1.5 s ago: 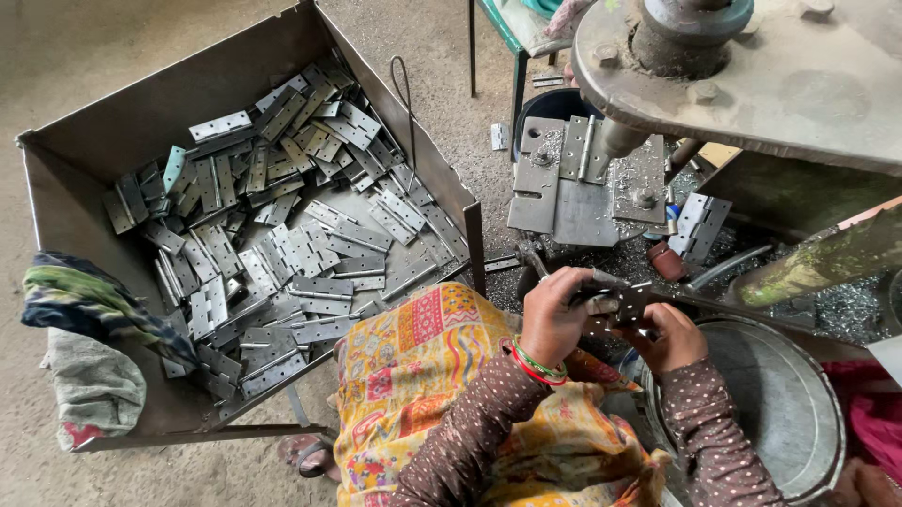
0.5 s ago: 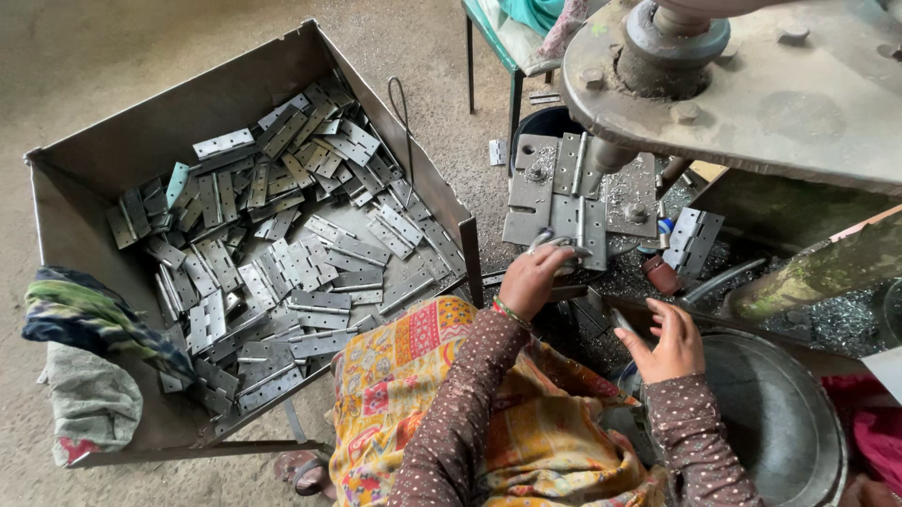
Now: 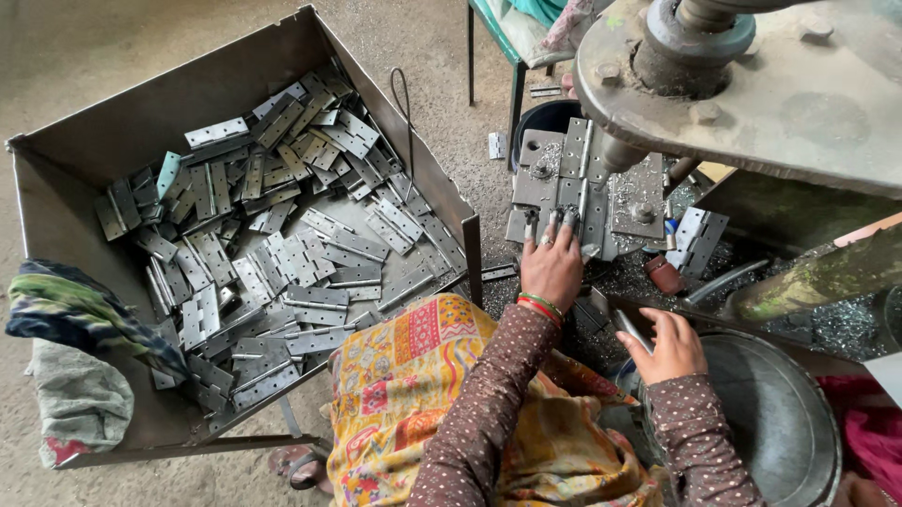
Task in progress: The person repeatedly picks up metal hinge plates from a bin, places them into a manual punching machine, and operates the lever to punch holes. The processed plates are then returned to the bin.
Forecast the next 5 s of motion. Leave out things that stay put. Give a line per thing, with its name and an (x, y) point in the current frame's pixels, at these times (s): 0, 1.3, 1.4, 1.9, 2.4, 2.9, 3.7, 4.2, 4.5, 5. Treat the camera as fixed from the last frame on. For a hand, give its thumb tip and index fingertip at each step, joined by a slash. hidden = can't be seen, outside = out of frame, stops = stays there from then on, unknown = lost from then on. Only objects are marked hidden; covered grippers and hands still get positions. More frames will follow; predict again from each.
steel hinge plate: (582, 214) (582, 207) (583, 198) (583, 198) (581, 192) (584, 179) (578, 172) (593, 264) (553, 218) (597, 229)
metal machine lever: (629, 328) (621, 325) (620, 331) (616, 329) (608, 336) (604, 339) (616, 325) (627, 328) stops
left hand: (576, 252)/(571, 238) (578, 247)/(574, 236) (578, 236)/(574, 229) (576, 242)/(573, 234) (575, 244)/(572, 238) (575, 229)/(575, 229) (573, 225)/(572, 229) (606, 267)/(595, 261) (599, 227)/(594, 210) (611, 271)/(578, 242)
right hand: (622, 336)/(648, 311) (618, 354)/(641, 344) (613, 355)/(639, 348) (610, 353)/(634, 341) (601, 362)/(624, 354) (597, 365)/(620, 353) (614, 343)/(640, 332) (638, 326)/(665, 307) (634, 329)/(662, 310) (634, 335)/(657, 313)

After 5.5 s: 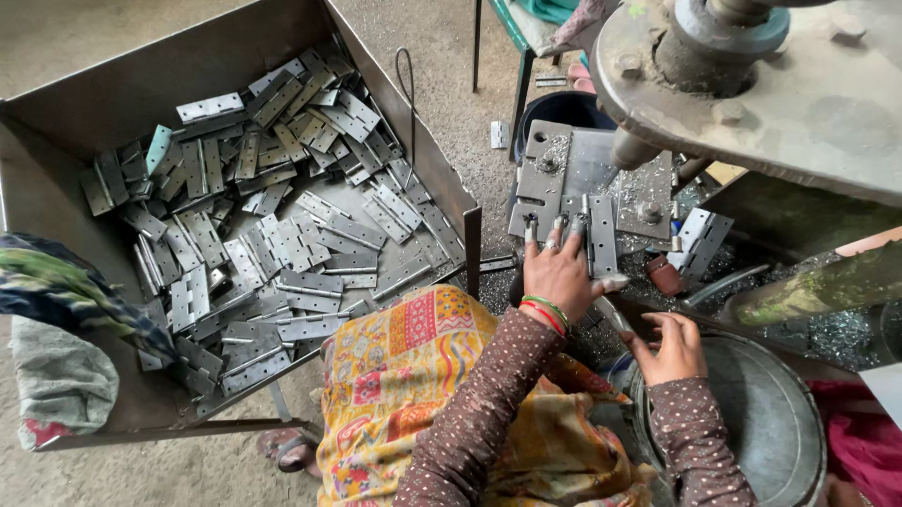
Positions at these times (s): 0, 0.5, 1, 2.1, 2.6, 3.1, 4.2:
steel hinge plate: (589, 235) (592, 220) (591, 210) (597, 181) (596, 176) (597, 158) (606, 156)
steel hinge plate: (310, 290) (310, 290) (310, 290) (310, 290) (310, 290) (310, 290) (265, 317)
metal machine lever: (619, 323) (617, 318) (606, 337) (613, 340) (606, 338) (614, 332) (647, 313)
left hand: (610, 279)/(577, 260) (608, 261)/(579, 249) (604, 264)/(576, 245) (600, 226)/(585, 222) (596, 232)/(582, 221) (592, 208)/(584, 206) (338, 283)/(349, 262)
right hand: (628, 336)/(651, 316) (624, 336)/(648, 314) (598, 370)/(621, 354) (606, 362)/(627, 359) (603, 361)/(624, 353) (608, 358)/(634, 351) (630, 341)/(646, 340)

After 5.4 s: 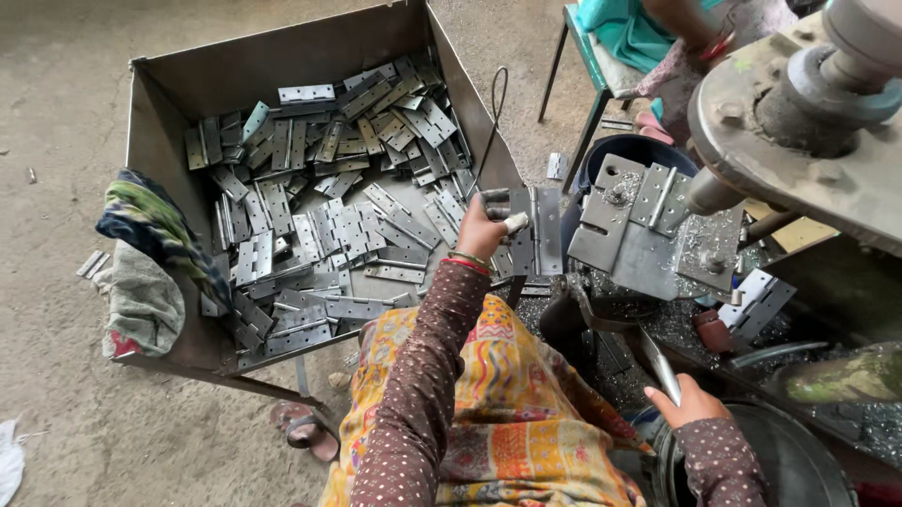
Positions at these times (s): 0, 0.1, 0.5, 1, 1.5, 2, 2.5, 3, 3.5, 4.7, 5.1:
steel hinge plate: (533, 231) (532, 226) (527, 229) (596, 242) (645, 263) (644, 240) (646, 225) (649, 224) (653, 212) (650, 265) (623, 247)
metal machine lever: (661, 368) (661, 366) (657, 364) (657, 366) (653, 367) (628, 375) (645, 360) (646, 369) (636, 374) (649, 362) (652, 365)
left hand: (513, 218)/(504, 193) (512, 218)/(502, 195) (504, 216)/(495, 193) (574, 223)/(560, 193) (641, 302)/(616, 270) (630, 271)/(621, 256) (637, 270)/(628, 258) (631, 268)/(627, 262) (630, 254)/(625, 251) (657, 291)/(654, 280) (634, 283)/(605, 249)
right hand: (648, 386)/(676, 391) (648, 387)/(676, 392) (646, 386)/(675, 391) (644, 386)/(671, 387) (636, 389)/(670, 388) (621, 397)/(643, 397) (635, 389)/(661, 392) (634, 393)/(658, 398) (624, 398)/(653, 397) (641, 376)/(667, 365) (643, 379)/(666, 367)

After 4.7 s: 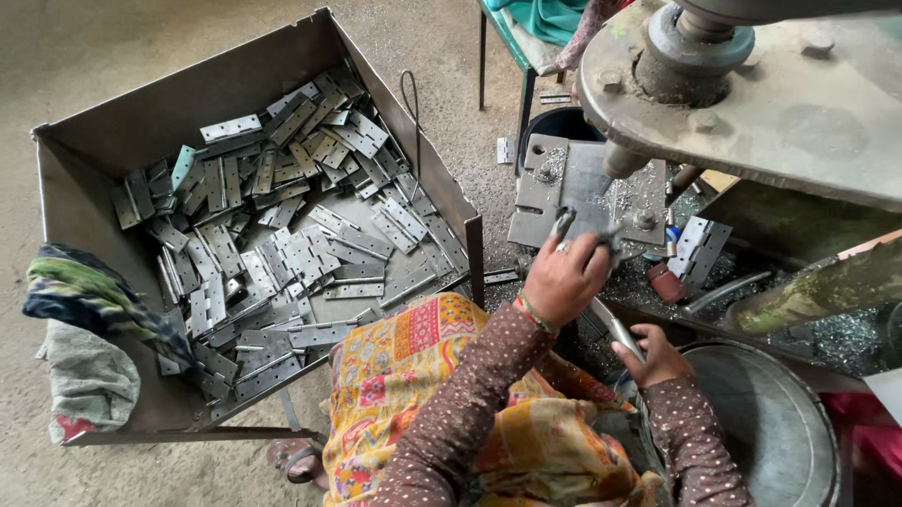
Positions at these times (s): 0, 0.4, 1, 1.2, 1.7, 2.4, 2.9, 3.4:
steel hinge plate: (589, 242) (564, 228) (588, 218) (587, 220) (589, 199) (594, 183) (595, 161) (550, 196)
metal machine lever: (620, 332) (623, 335) (606, 348) (605, 346) (609, 345) (612, 345) (613, 343) (607, 310)
left hand: (606, 264)/(603, 253) (586, 260)/(553, 230) (588, 248)/(579, 237) (584, 255)/(576, 242) (582, 237)/(577, 228) (588, 242)/(583, 233) (591, 230)/(583, 225) (480, 426)/(486, 331)
right hand: (615, 347)/(639, 331) (616, 350)/(637, 334) (601, 369)/(624, 354) (599, 374)/(624, 357) (601, 368)/(625, 357) (604, 374)/(633, 359) (603, 369)/(625, 364) (592, 370)/(602, 345)

